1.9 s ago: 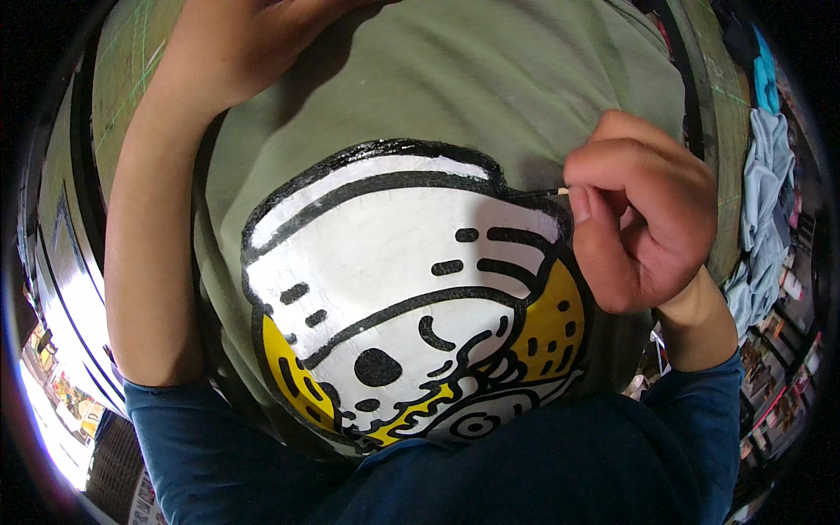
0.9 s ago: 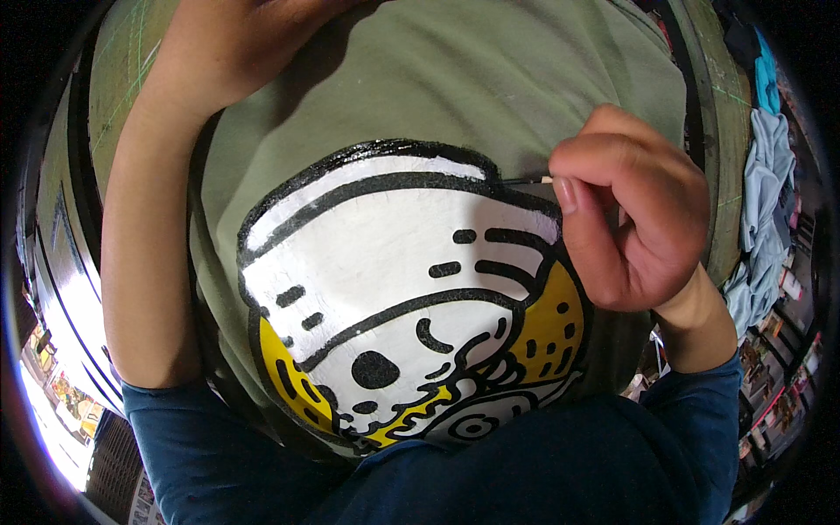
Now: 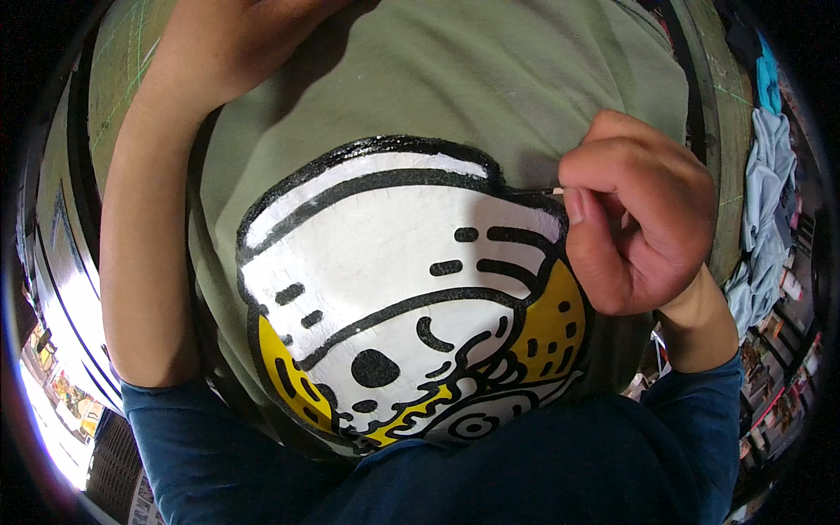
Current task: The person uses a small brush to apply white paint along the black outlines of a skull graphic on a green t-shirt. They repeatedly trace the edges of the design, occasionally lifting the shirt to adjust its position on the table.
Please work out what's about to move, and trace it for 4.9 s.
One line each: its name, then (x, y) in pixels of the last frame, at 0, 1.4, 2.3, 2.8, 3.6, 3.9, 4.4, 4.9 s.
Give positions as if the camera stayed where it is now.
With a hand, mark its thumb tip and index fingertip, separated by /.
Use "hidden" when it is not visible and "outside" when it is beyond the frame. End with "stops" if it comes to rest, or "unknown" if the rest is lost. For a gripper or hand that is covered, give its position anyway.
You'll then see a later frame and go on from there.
small thin paintbrush: (543, 192) (542, 183) (535, 93) (470, 9) (501, 78) outside (638, 107) (560, 165)
right hand: (585, 183)/(566, 183) (586, 175)/(569, 175) (566, 96)/(557, 88) (502, 15)/(478, 24) (543, 71)/(485, 91) outside (641, 155)/(608, 130) (592, 191)/(588, 173)

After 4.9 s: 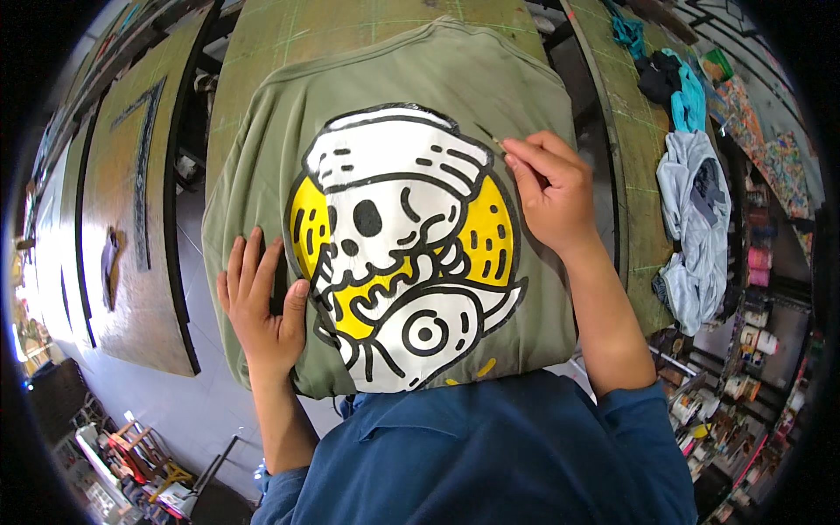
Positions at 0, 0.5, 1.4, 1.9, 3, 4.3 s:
small thin paintbrush: (493, 139) (487, 155) (485, 159) (487, 162) stops
left hand: (304, 279)/(277, 242) (291, 295)/(265, 260) (290, 297)/(266, 266) (290, 300)/(264, 264) (291, 303)/(261, 261) (286, 309)/(262, 260)
right hand: (514, 156)/(509, 143) (508, 172)/(502, 157) (512, 186)/(494, 157) (517, 190)/(500, 160) (510, 182)/(502, 161) (519, 192)/(507, 165)

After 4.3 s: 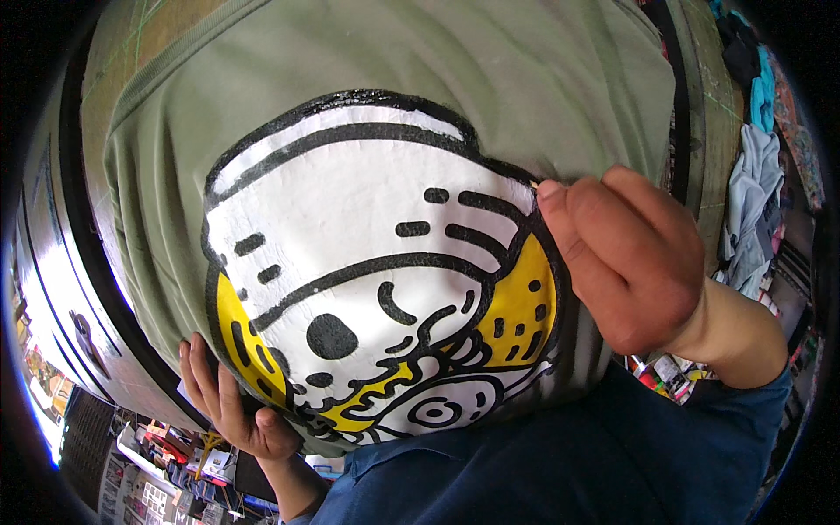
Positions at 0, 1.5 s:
small thin paintbrush: (530, 184) (594, 259)
left hand: (270, 417)/(220, 344) (226, 364)/(199, 363)
right hand: (570, 229)/(561, 195) (584, 290)/(585, 272)

